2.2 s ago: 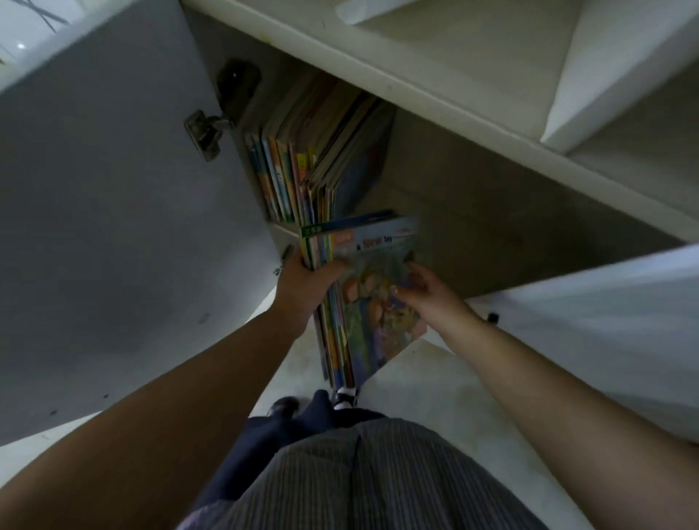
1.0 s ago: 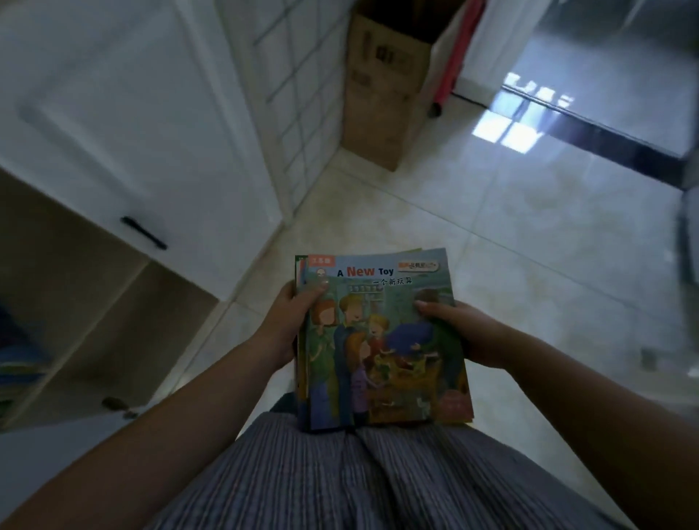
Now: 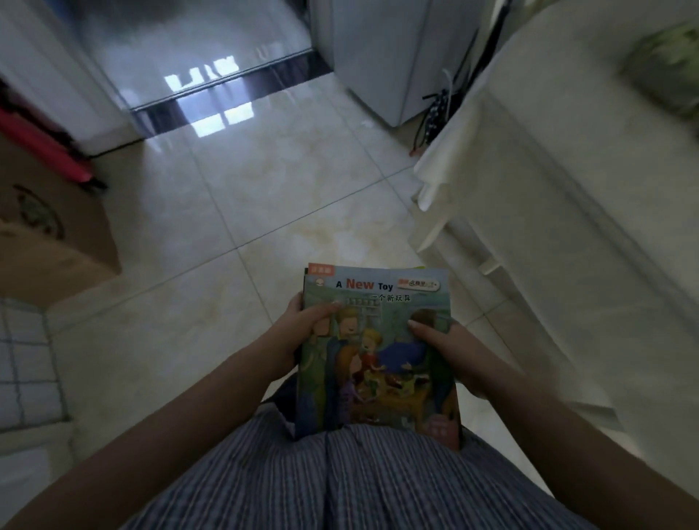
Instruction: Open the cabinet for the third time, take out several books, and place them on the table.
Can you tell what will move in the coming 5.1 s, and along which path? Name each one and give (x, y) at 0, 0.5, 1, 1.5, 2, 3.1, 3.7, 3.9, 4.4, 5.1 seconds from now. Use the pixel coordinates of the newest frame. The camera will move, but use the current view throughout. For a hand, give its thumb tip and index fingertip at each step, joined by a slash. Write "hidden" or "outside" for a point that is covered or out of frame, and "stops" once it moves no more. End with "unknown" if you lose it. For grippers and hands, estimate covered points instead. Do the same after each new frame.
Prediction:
stack of picture books with "A New Toy" cover: (378, 352) (430, 297) (523, 304) (664, 329) outside outside outside outside outside outside
left hand: (344, 307)/(327, 295) (425, 233)/(425, 237) (542, 245)/(542, 247) outside outside outside outside outside outside (589, 329)/(554, 301)
right hand: (405, 321)/(402, 319) (474, 265)/(468, 268) (593, 290)/(584, 292) outside outside outside outside outside outside (631, 334)/(627, 288)

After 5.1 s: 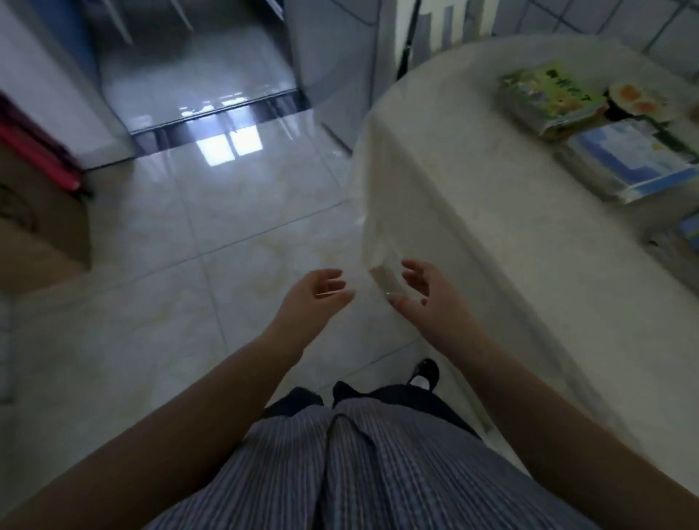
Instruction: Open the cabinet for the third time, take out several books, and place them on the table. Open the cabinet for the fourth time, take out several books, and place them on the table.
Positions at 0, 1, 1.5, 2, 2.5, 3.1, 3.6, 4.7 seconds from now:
left hand: (354, 289)/(343, 270) outside outside outside outside outside outside outside
right hand: (384, 293)/(399, 259) outside outside outside outside outside outside outside

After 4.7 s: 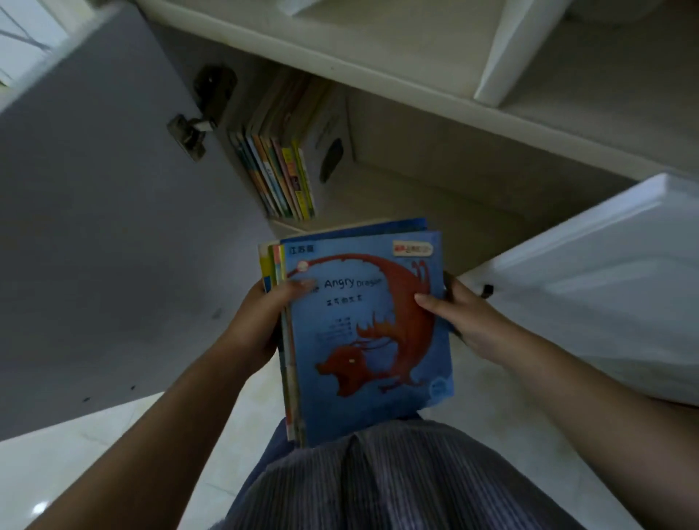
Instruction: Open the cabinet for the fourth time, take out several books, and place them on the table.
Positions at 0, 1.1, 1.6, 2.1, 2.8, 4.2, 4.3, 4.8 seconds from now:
stack of books with blue "The Angry Dragon" cover: (366, 331) outside outside outside hidden hidden hidden hidden
left hand: (311, 286)/(322, 271) outside outside outside unknown
right hand: (410, 295)/(412, 274) outside outside unknown

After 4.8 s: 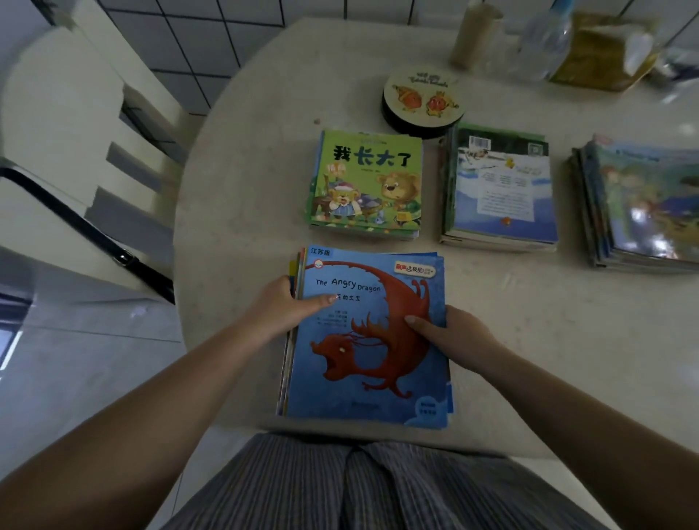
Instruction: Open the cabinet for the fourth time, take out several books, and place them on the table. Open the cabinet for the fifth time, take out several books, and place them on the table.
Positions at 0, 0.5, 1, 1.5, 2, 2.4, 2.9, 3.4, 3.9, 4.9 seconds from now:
stack of books with blue "The Angry Dragon" cover: (368, 334) (369, 334) (367, 338) (385, 340) (385, 340) hidden hidden hidden hidden hidden
left hand: (338, 295)/(330, 289) (339, 295)/(307, 300) (312, 323)/(280, 306) (352, 495)/(330, 487) outside outside unknown
right hand: (403, 313)/(412, 319) (402, 317)/(439, 325) (424, 328)/(457, 336) (423, 449)/(412, 424) outside outside unknown

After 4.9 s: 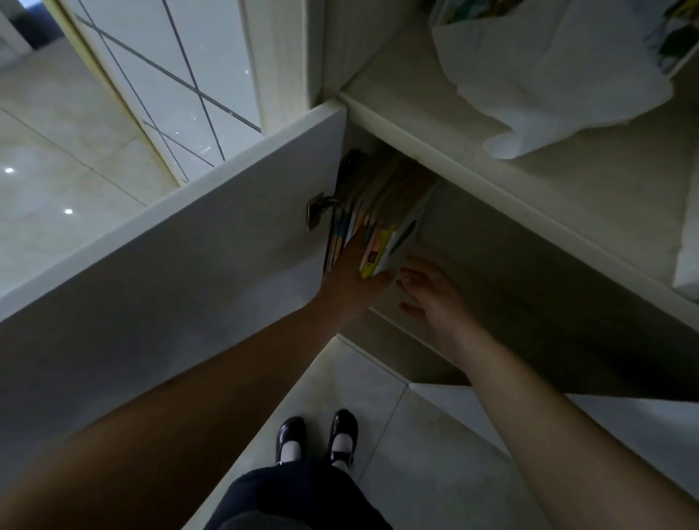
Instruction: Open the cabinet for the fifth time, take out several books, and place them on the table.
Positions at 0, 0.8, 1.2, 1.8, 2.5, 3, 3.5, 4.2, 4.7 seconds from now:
stack of books with white Greek myths cover: (389, 224) (393, 225) (392, 229) (392, 232) (386, 333) (385, 404) (340, 487) outside outside
left hand: (395, 271)/(370, 223) (404, 268)/(371, 213) (399, 264)/(376, 227) (414, 239)/(379, 220) (385, 297)/(373, 287) (360, 341)/(367, 320) (323, 456)/(339, 416) outside unknown
right hand: (402, 278)/(403, 256) (404, 259)/(403, 230) (411, 255)/(406, 230) (418, 259)/(414, 237) (419, 307)/(418, 279) (458, 396)/(429, 361) outside/(407, 512) outside unknown

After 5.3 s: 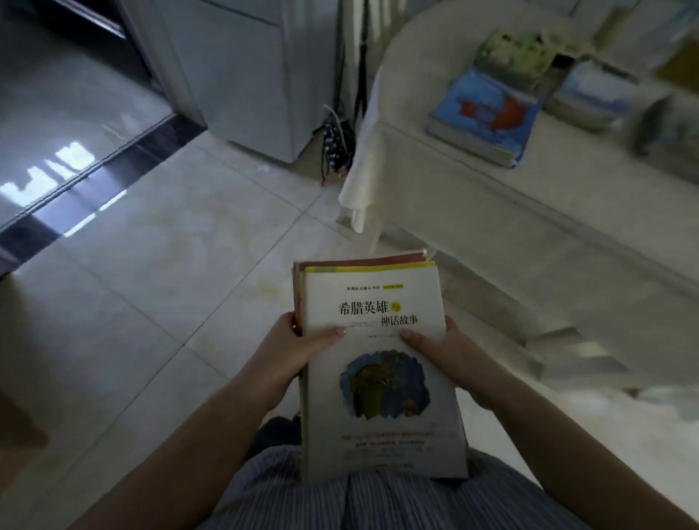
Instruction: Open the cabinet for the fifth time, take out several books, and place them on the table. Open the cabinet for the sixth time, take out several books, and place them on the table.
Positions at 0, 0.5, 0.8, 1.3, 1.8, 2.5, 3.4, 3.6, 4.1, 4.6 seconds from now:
stack of books with white Greek myths cover: (379, 368) (493, 315) (567, 285) (584, 231) (580, 172) (577, 169) (613, 148) (613, 148) hidden hidden
left hand: (345, 334)/(338, 317) (482, 273)/(473, 266) (569, 245)/(541, 240) (596, 189)/(553, 195) (585, 133)/(551, 146) (583, 133)/(557, 136) (579, 156)/(580, 148) (554, 171)/(553, 160) (413, 421)/(403, 407) outside
right hand: (393, 333)/(410, 317) (526, 287)/(516, 285) (601, 260)/(592, 260) (618, 204)/(603, 218) (614, 147)/(601, 166) (611, 154)/(608, 180) (647, 148)/(652, 137) (602, 155)/(600, 145) (452, 344)/(436, 336) outside

